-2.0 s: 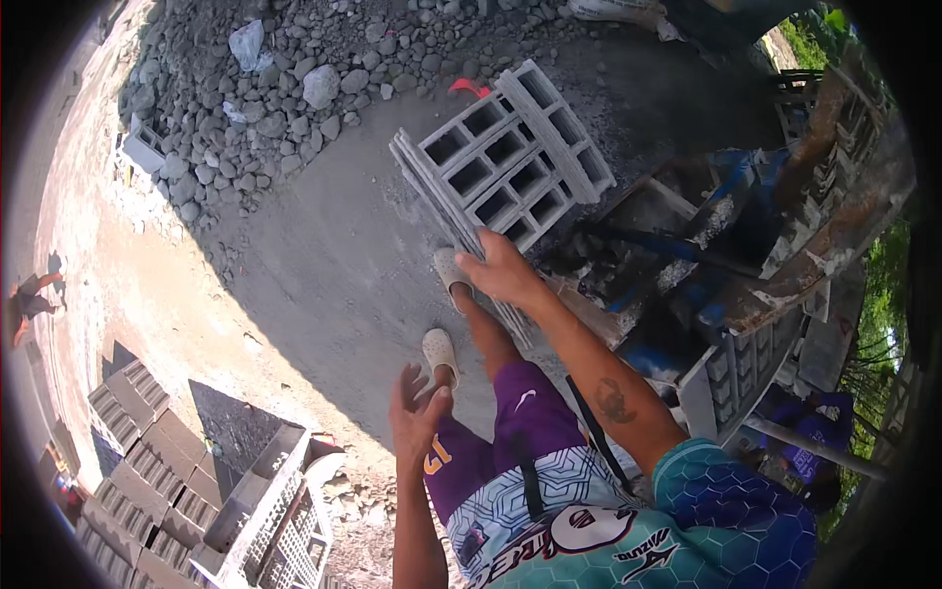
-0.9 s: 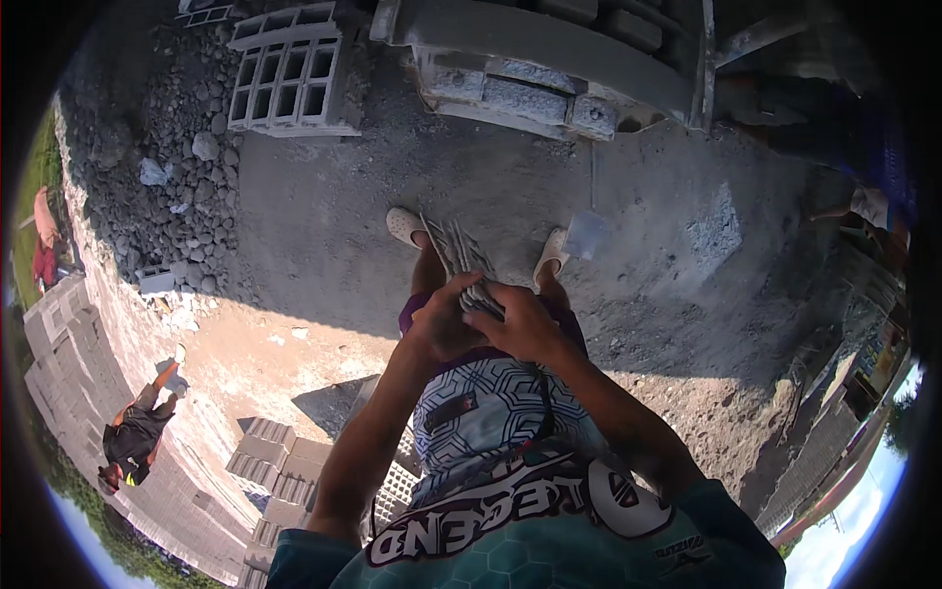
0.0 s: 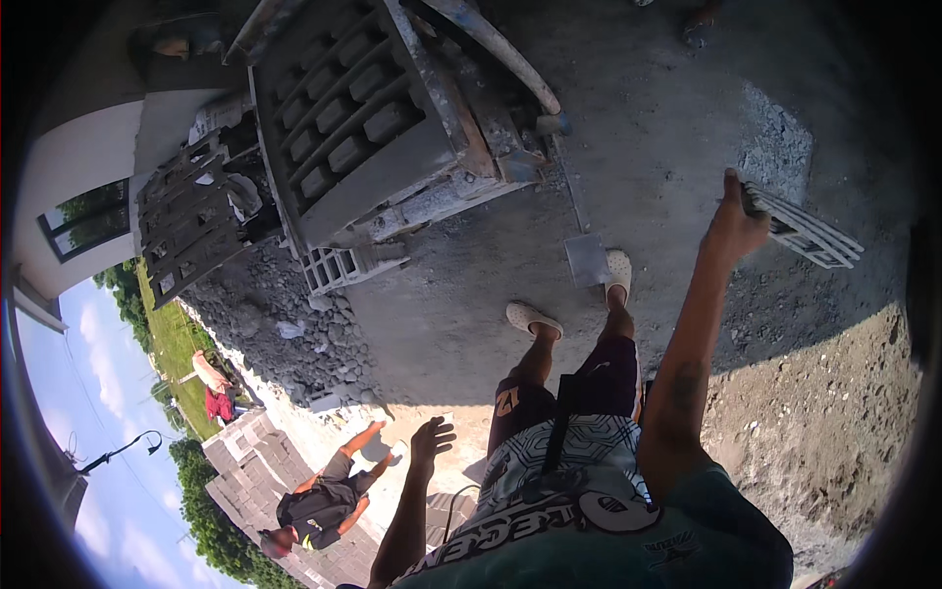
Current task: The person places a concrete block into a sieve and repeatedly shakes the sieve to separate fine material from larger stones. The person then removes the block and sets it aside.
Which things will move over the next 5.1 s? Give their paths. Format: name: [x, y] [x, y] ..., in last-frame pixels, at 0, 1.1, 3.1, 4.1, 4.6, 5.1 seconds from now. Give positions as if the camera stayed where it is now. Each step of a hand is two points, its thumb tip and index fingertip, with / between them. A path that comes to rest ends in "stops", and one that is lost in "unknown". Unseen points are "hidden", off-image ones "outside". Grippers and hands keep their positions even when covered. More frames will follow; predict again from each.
bunch of slotted metal mold plates: [798, 228] [568, 239] [529, 373] [315, 228] [313, 57] [331, 112]
left hand: [431, 419]/[443, 419] [594, 238]/[583, 213] [453, 327]/[504, 330] [304, 262]/[316, 250] [190, 249]/[176, 253] [186, 250]/[173, 253]
right hand: [728, 175]/[732, 189] [604, 404]/[604, 351] [504, 442]/[534, 416] [322, 238]/[348, 222] [330, 65]/[321, 61] [349, 121]/[334, 113]

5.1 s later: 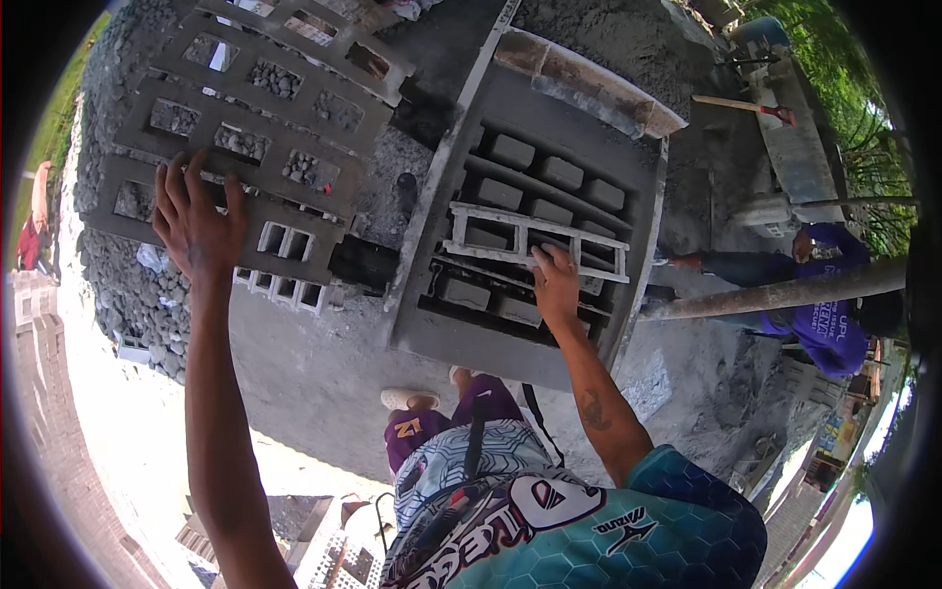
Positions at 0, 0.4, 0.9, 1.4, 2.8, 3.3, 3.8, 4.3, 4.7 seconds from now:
bunch of slotted metal mold plates: [533, 243] [515, 305] hidden hidden hidden hidden hidden hidden hidden
metal sieve-like feed box with handle: [603, 50] [603, 50] [603, 50] [598, 51] [604, 352] [627, 310] [615, 272] [608, 254] [591, 295]
left hand: [226, 172]/[197, 147] [232, 170]/[199, 142] [238, 184]/[202, 151] [252, 166]/[210, 134] [419, 325]/[418, 318] [531, 389]/[535, 382] [512, 356]/[496, 351] [491, 339]/[474, 344] [498, 334]/[479, 330]
right hand: [535, 268]/[536, 249] [494, 348]/[501, 328] [574, 125]/[588, 106] [576, 106]/[585, 91] unknown

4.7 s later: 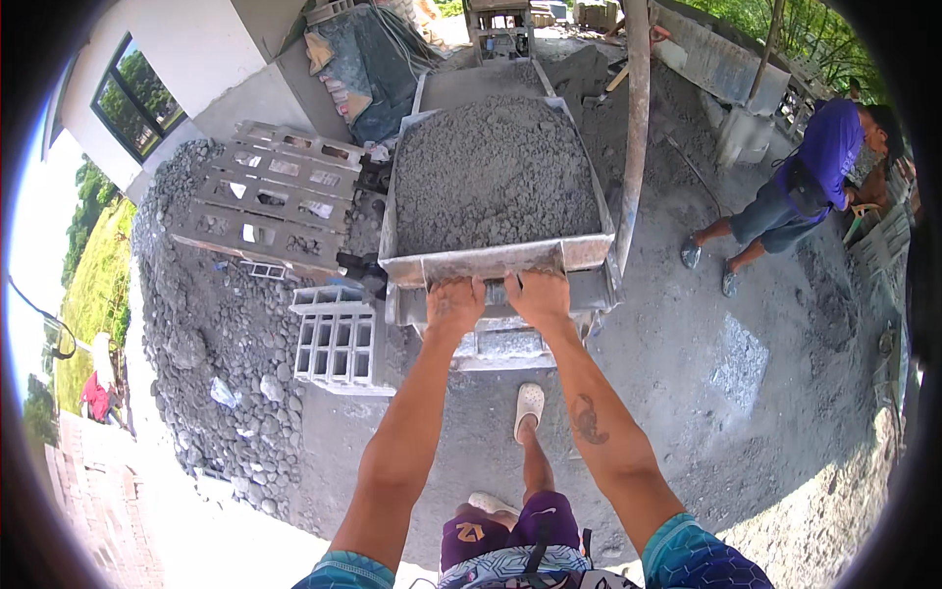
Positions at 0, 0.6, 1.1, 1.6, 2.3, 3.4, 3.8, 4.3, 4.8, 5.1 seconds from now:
metal sieve-like feed box with handle: [495, 184] [476, 158] [493, 146] [494, 222] [490, 122] [497, 202] [487, 123] [495, 135] [504, 217] [500, 205]
left hand: [481, 283]/[471, 295] [478, 258]/[475, 274] [478, 218]/[468, 232] [485, 326]/[480, 342] [481, 175]/[472, 192] [489, 312]/[482, 329] [483, 182]/[475, 197] [478, 211]/[468, 224] [491, 330]/[481, 338] [486, 314]/[481, 330]
right hand: [515, 278]/[529, 289] [521, 257]/[529, 265] [510, 212]/[523, 223] [530, 326]/[539, 340] [508, 172]/[521, 183] [527, 312]/[539, 323] [513, 183]/[524, 191] [507, 207]/[521, 219] [524, 329]/[536, 332] [525, 317]/[537, 326]

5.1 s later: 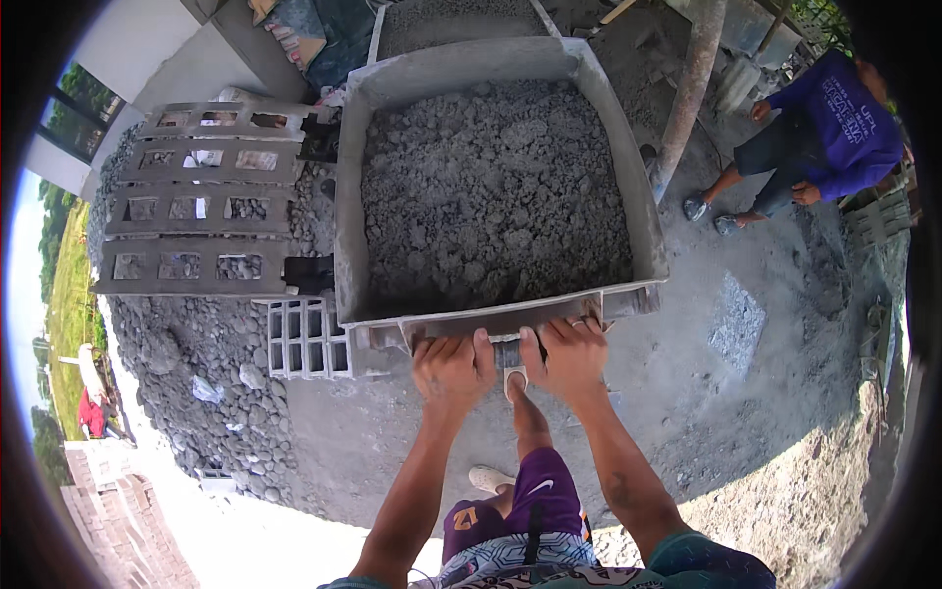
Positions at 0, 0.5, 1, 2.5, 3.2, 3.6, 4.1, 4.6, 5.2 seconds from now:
metal sieve-like feed box with handle: [495, 191] [461, 42] [472, 76] [471, 176] [497, 174] [478, 176] [484, 194] [474, 110] [486, 106]
left hand: [475, 331]/[469, 348] [449, 103]/[439, 128] [459, 172]/[443, 193] [476, 304]/[461, 313] [481, 305]/[466, 308] [478, 306]/[464, 306] [484, 330]/[474, 339] [466, 197]/[459, 217] [474, 235]/[459, 248]
right hand: [526, 331]/[542, 341] [485, 104]/[497, 113] [500, 168]/[514, 178] [642, 454]/[640, 452] [640, 557]/[634, 559] [692, 450]/[693, 444] [519, 345]/[532, 333] [505, 195]/[520, 206] [509, 225]/[524, 237]

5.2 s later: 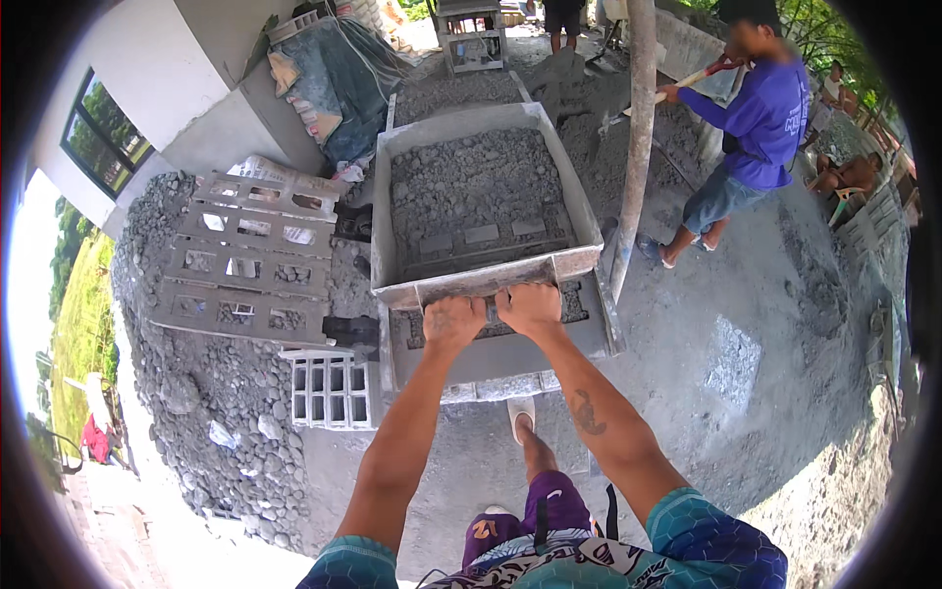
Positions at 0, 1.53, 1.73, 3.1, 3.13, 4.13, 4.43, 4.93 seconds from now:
metal sieve-like feed box with handle: [480, 200] [455, 129] [465, 149] [471, 263] [475, 261] [483, 269] [483, 262] [477, 273]
left hand: [475, 302]/[464, 313] [453, 188]/[445, 201] [462, 227]/[452, 239] [481, 362]/[468, 365] [479, 364]/[467, 367] [474, 355]/[460, 359] [479, 342]/[460, 343] [463, 358]/[449, 361]
right hand: [501, 293]/[514, 302] [475, 178]/[489, 190] [485, 219]/[498, 230] [581, 419]/[581, 412] [602, 436]/[602, 429] [700, 555]/[692, 551] outside outside

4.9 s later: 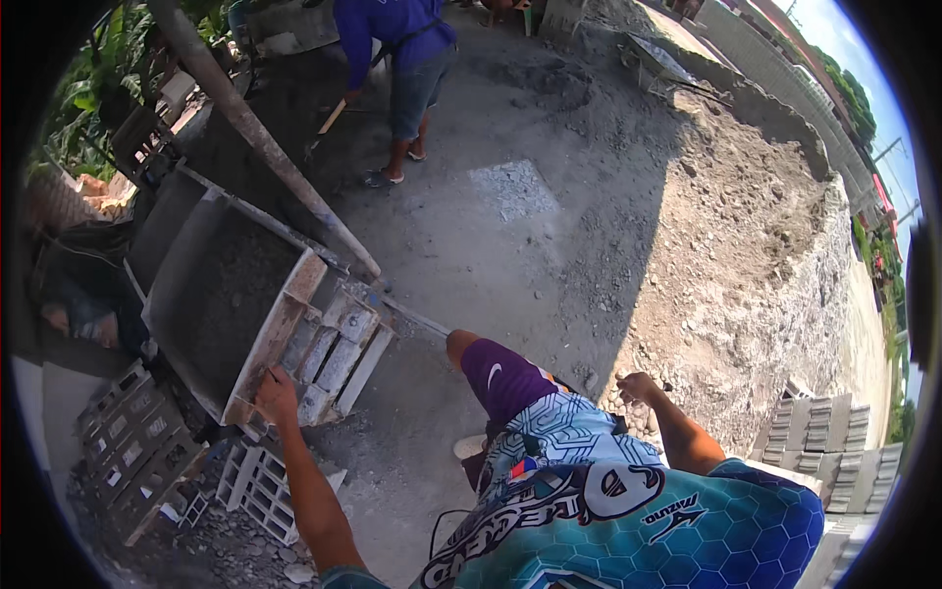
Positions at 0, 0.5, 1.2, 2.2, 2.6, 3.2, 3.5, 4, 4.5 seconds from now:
metal sieve-like feed box with handle: [233, 306] [233, 306] [180, 247] [226, 299] [208, 277] [201, 271] [245, 310] [231, 295] [182, 250]
left hand: [273, 364]/[274, 376] [285, 363]/[286, 372] [204, 286]/[209, 296] [277, 359]/[284, 369] [246, 330]/[255, 343] [244, 328]/[252, 345] [309, 380]/[316, 393] [280, 357]/[289, 369] [210, 295]/[219, 313]
right hand: [616, 388]/[619, 391] [345, 366]/[338, 360] [216, 262]/[229, 263] [295, 335]/[308, 332] [267, 306]/[276, 303] [257, 304]/[271, 303] [328, 356]/[340, 351] [298, 333]/[308, 328] [224, 274]/[239, 273]

